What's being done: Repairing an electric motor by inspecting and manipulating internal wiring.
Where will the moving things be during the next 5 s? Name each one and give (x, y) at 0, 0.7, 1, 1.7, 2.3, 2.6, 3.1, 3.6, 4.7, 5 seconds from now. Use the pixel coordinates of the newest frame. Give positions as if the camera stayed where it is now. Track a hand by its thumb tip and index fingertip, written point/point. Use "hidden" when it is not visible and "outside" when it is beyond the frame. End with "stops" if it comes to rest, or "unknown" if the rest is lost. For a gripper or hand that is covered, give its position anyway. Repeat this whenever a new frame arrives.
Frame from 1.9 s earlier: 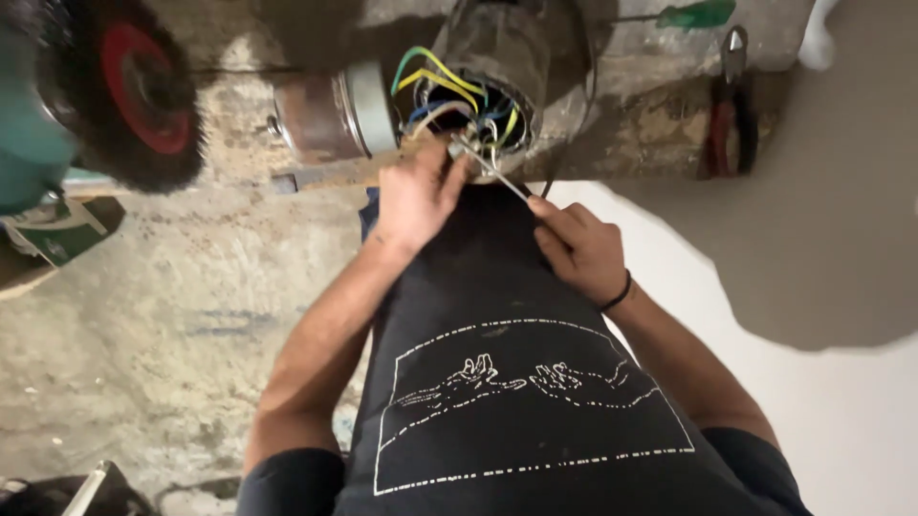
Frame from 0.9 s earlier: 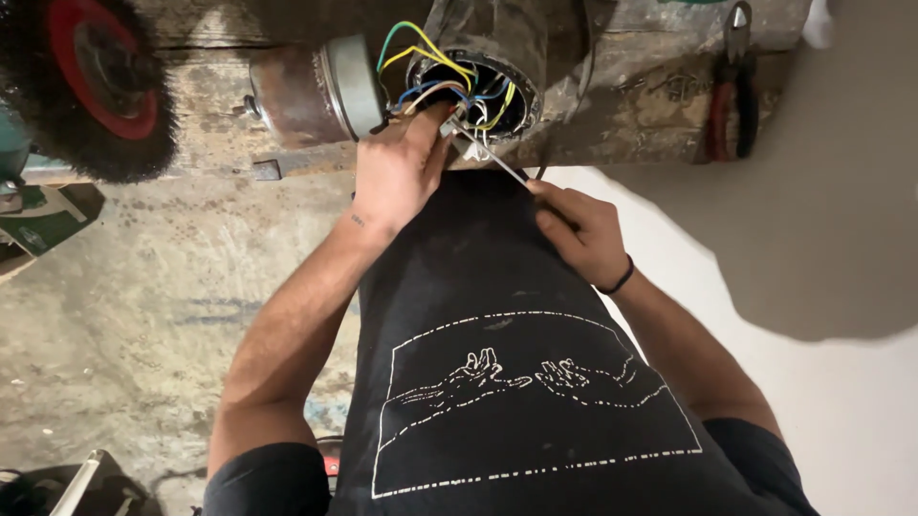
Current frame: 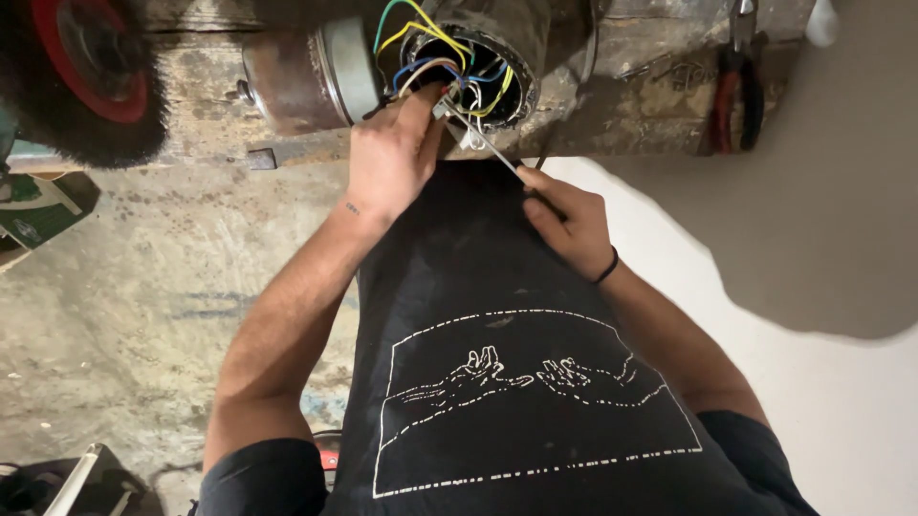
screwdriver with dark handle: (515, 171) (511, 167) (506, 165) (499, 170) (496, 167) (505, 168) (513, 165) (526, 178) (628, 79) (575, 97)
small grey metal terminal plate: (442, 110) (444, 113) (434, 108) (418, 101) (422, 115) (422, 112) (429, 121) (424, 131) (392, 142) (378, 131)
bundle of coloured motor wires: (453, 72) (452, 74) (446, 72) (435, 68) (439, 77) stops
left hand: (441, 119)/(436, 89) (439, 126)/(438, 84) (442, 124)/(430, 80) (430, 126)/(424, 65) (417, 130)/(414, 79) (438, 142)/(413, 84) (413, 133)/(418, 92) (423, 151)/(421, 104) (388, 141)/(412, 125) (382, 141)/(391, 128)
right hand: (528, 205)/(523, 170) (519, 198)/(516, 168) (517, 196)/(514, 166) (514, 197)/(509, 166) (504, 190)/(496, 158) (521, 194)/(511, 162) (532, 184)/(526, 156) (543, 205)/(532, 171) (616, 105)/(624, 88) (565, 124)/(579, 96)

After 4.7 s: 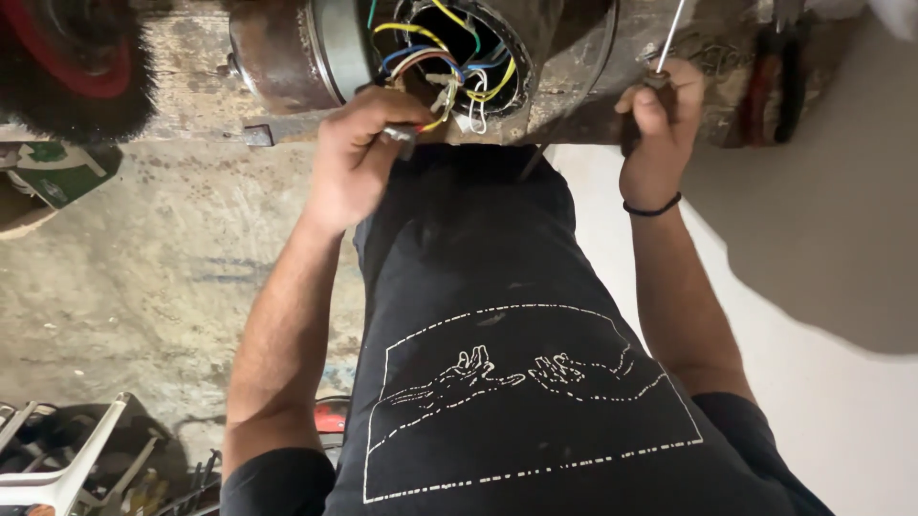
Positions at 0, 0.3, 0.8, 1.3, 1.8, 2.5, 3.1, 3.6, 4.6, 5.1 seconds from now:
screwdriver with dark handle: (658, 72) (598, 88) (596, 92) (597, 56) (578, 47) (578, 47) (578, 47) (578, 47) hidden hidden
small grey metal terminal plate: (397, 133) (383, 121) (396, 138) (392, 137) (402, 136) (409, 147) hidden hidden hidden hidden
bundle of coloured motor wires: (450, 69) (455, 62) (455, 62) (450, 62) (429, 51) (438, 66) (432, 65) (427, 87) (438, 74) (459, 56)
left hand: (393, 132)/(419, 116) (388, 131)/(397, 118) (372, 142)/(373, 151) (404, 134)/(394, 125) (412, 141)/(390, 130) (416, 159)/(401, 135) (402, 126)/(404, 123) (413, 131)/(413, 160) (243, 246)/(258, 248) (331, 227)/(346, 243)
right hand: (643, 97)/(654, 79) (586, 116)/(604, 86) (583, 122)/(596, 95) (581, 93)/(607, 57) (419, 135)/(421, 118) (423, 136)/(431, 125) (412, 148)/(423, 131) (412, 167)/(423, 157) (463, 130)/(454, 110) (480, 104)/(476, 84)

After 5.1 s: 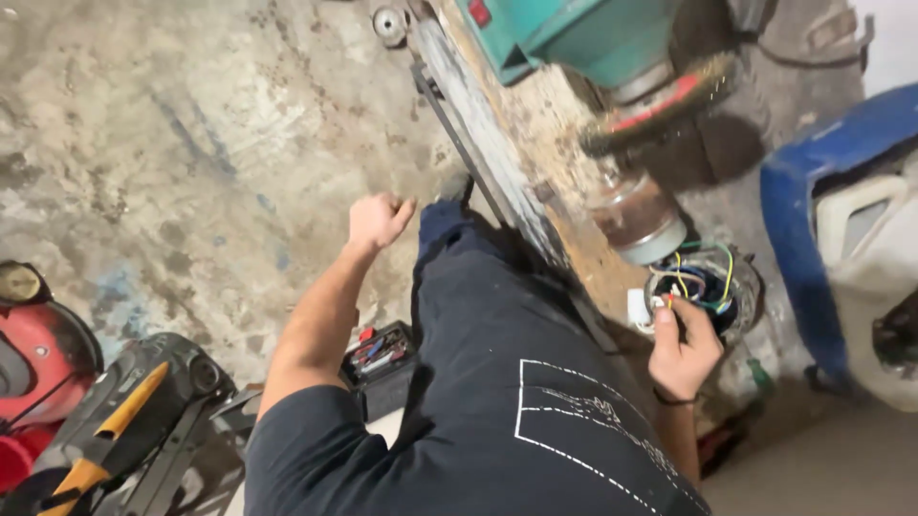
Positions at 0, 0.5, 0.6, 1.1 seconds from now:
left hand: (409, 199)/(391, 215) outside (404, 53)/(406, 42) (583, 271)/(591, 262)
right hand: (667, 309)/(672, 298) (671, 311)/(679, 301) (669, 311)/(680, 300) (634, 301)/(655, 280)

